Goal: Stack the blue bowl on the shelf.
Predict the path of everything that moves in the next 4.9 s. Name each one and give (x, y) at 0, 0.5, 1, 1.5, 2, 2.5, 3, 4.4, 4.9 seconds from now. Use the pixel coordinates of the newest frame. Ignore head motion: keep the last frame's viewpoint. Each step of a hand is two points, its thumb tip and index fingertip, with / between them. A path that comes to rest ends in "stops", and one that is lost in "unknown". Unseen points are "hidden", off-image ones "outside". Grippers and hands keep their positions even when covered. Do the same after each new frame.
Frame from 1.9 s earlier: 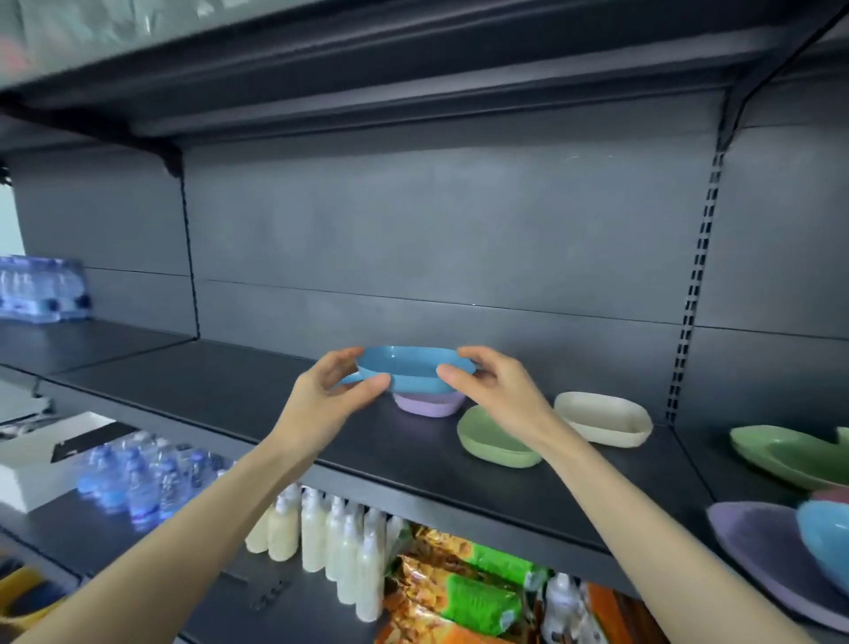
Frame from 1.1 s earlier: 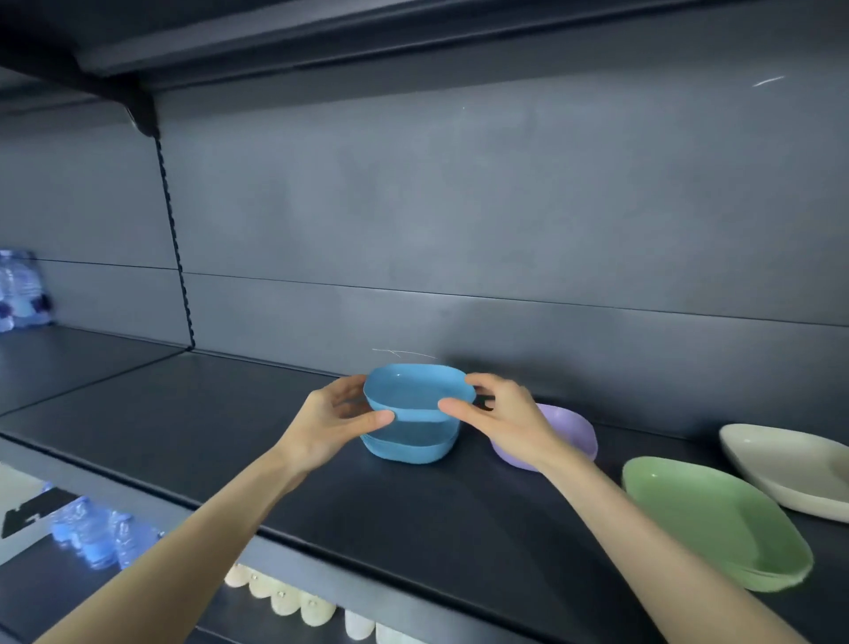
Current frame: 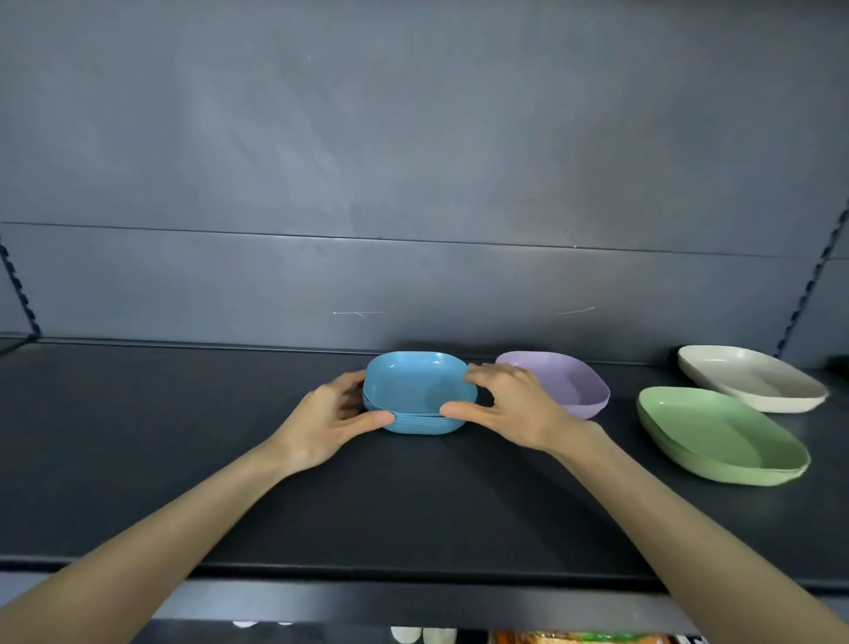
blue bowl: outside outside outside outside outside outside outside (675, 448) (439, 385)
left hand: (388, 420)/(384, 375) (384, 414)/(381, 381) (567, 314)/(560, 250) outside outside outside outside (816, 568)/(763, 488) (453, 431)/(409, 386)
right hand: (440, 398)/(486, 401) (448, 400)/(467, 377) (665, 312)/(667, 269) outside outside outside outside outside (522, 402)/(511, 366)

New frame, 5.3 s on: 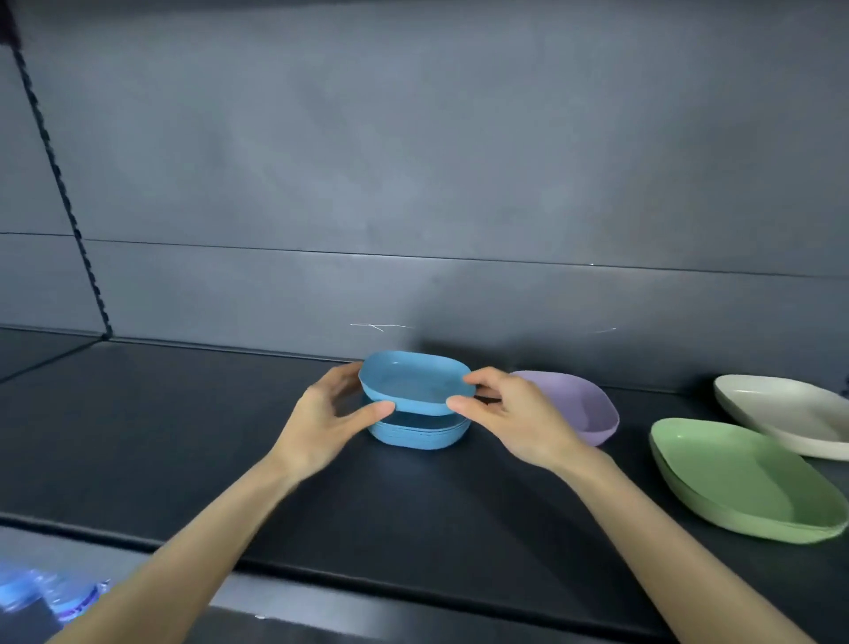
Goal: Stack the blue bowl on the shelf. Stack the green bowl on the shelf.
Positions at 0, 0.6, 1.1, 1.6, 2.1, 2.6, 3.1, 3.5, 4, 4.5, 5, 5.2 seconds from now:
blue bowl: (417, 382) (415, 393) (414, 396) (428, 408) stops
left hand: (392, 406)/(380, 364) (379, 421)/(377, 382) (378, 418)/(386, 382) (407, 377)/(411, 331) (768, 327)/(772, 241) outside outside outside outside outside outside outside
right hand: (446, 398)/(460, 373) (421, 414)/(456, 384) (427, 417)/(459, 428) (494, 383)/(511, 358) outside outside outside outside outside outside outside outside

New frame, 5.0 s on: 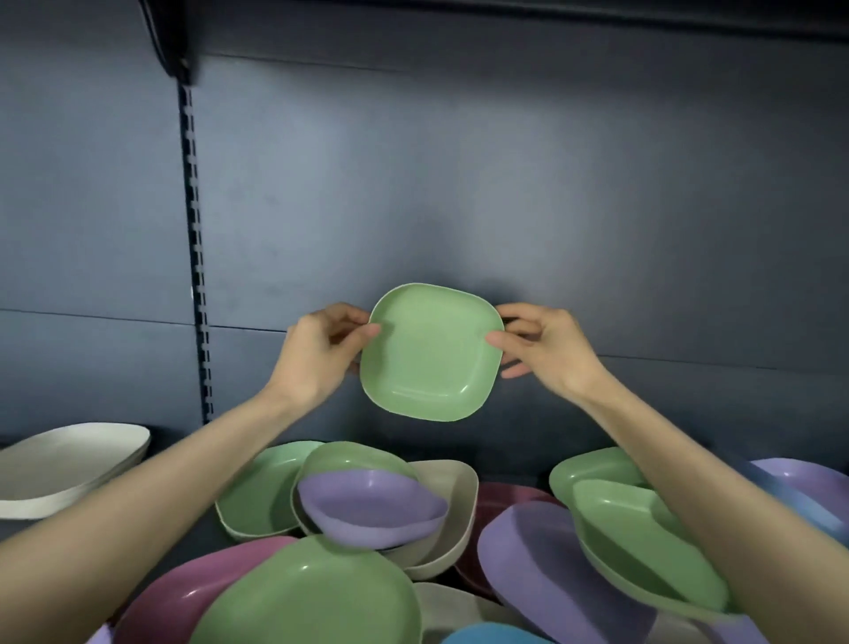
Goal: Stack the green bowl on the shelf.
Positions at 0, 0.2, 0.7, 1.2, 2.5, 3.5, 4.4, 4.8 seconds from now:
large green bowl: (431, 352) (374, 347) outside outside outside outside outside outside
left hand: (373, 324)/(377, 326) (305, 348)/(307, 317) outside outside outside outside outside outside
right hand: (489, 334)/(481, 317) (436, 326)/(429, 305) (54, 391)/(36, 341) outside outside outside outside outside

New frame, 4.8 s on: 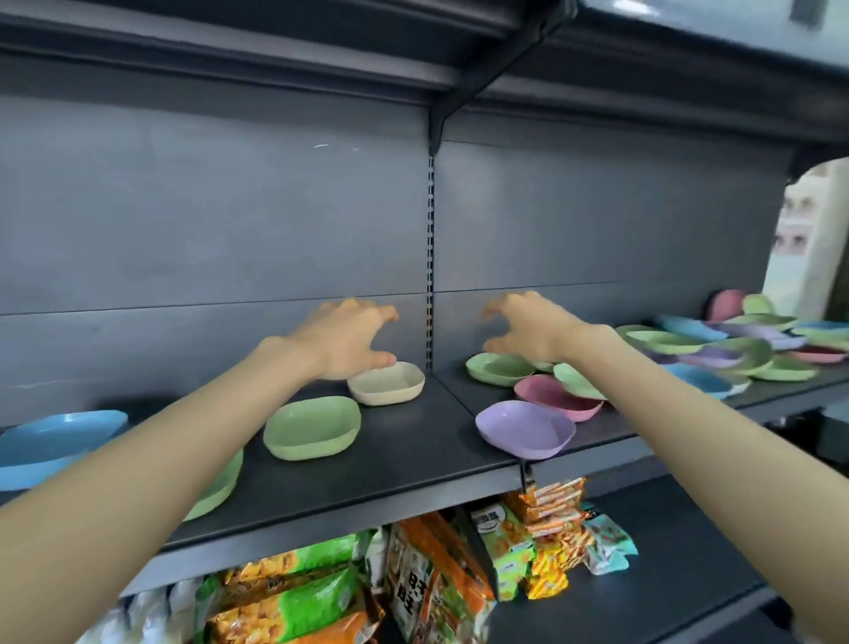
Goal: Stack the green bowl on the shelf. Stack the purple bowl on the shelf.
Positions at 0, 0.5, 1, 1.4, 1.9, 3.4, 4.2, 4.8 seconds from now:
purple bowl: (563, 354) (563, 354) (563, 354) (564, 354) (578, 335) (261, 367) (209, 397) (209, 396)
left hand: (398, 352)/(398, 308) (575, 363)/(560, 325) (577, 355)/(561, 334) (576, 358)/(566, 346) (585, 334)/(584, 338) (243, 387)/(229, 359) (191, 404)/(189, 404) (194, 416)/(179, 419)
right hand: (483, 341)/(481, 309) (641, 350)/(628, 326) (622, 351)/(623, 343) (603, 351)/(592, 344) (605, 333)/(610, 331) (302, 377)/(300, 358) (244, 400)/(250, 395) (234, 408)/(271, 402)

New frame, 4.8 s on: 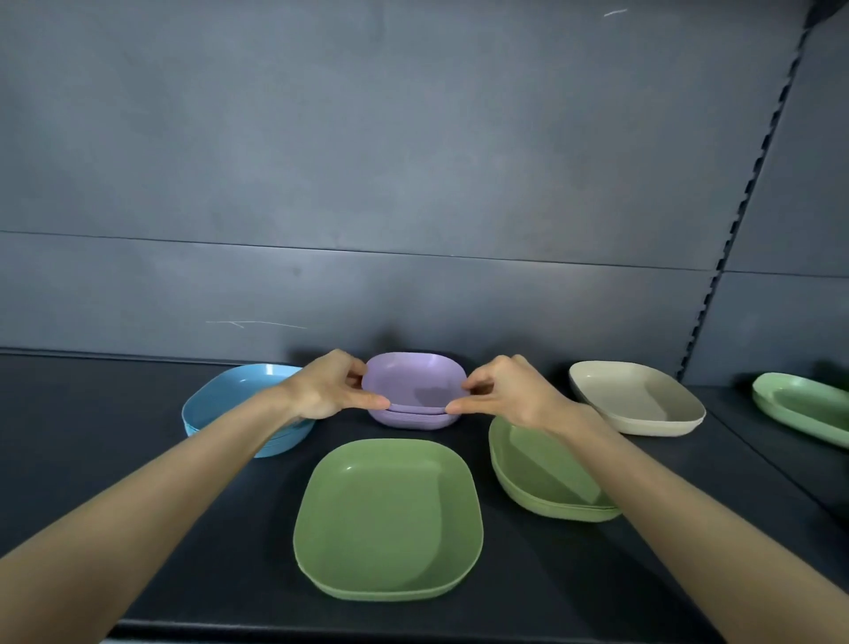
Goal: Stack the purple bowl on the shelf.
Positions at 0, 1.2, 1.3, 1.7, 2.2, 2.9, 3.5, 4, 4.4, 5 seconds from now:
purple bowl: (415, 382) (427, 401) (427, 401) (427, 401) (427, 401) (427, 401) (427, 401) (427, 401) (427, 401) hidden
purple bowl: outside outside outside outside outside outside (493, 379) (419, 357) (414, 380) (417, 386)
left hand: (399, 407)/(374, 398) (646, 371)/(641, 301) (729, 395)/(718, 319) outside outside outside (480, 428)/(441, 374) (399, 381)/(387, 349) (388, 394)/(376, 381) (390, 397)/(355, 391)
right hand: (443, 405)/(479, 400) (760, 374)/(745, 316) outside/(827, 339) outside outside outside (586, 411)/(576, 372) (462, 382)/(469, 377) (448, 405)/(453, 404) (457, 408)/(464, 394)

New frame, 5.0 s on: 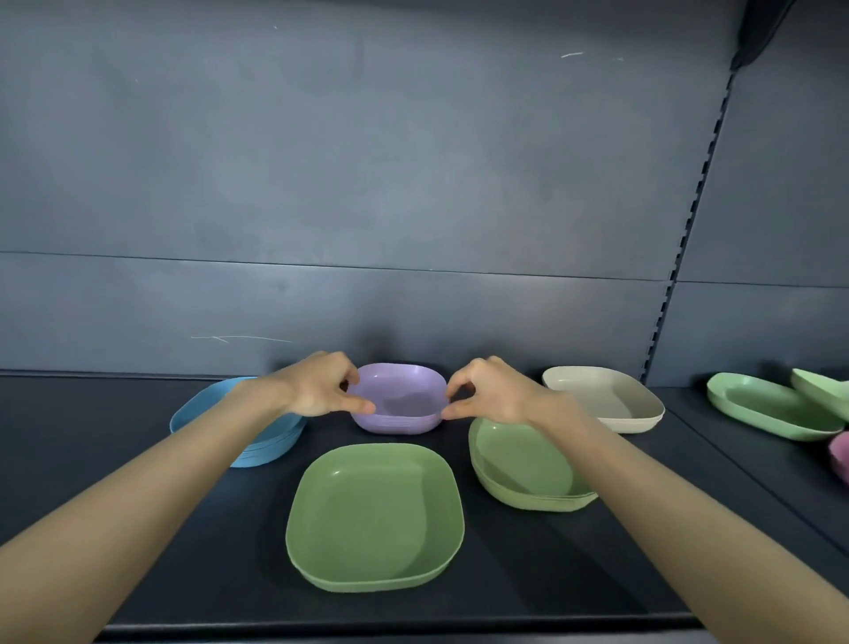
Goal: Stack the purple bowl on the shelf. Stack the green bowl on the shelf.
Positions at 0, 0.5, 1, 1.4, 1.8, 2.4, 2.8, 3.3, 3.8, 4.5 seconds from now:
small green bowl: (824, 392) (824, 392) (824, 392) (824, 392) (824, 392) (817, 404) (805, 405) (806, 350) outside (674, 387)
left hand: (374, 404)/(340, 399) (528, 334)/(524, 284) outside outside outside (840, 381)/(776, 372) (820, 387)/(786, 379) (808, 335)/(799, 333) outside (698, 462)/(650, 376)
right hand: (437, 412)/(444, 399) (635, 332)/(627, 295) outside outside outside outside/(832, 367) (829, 377)/(817, 372) (841, 324)/(839, 323) outside (758, 413)/(722, 333)

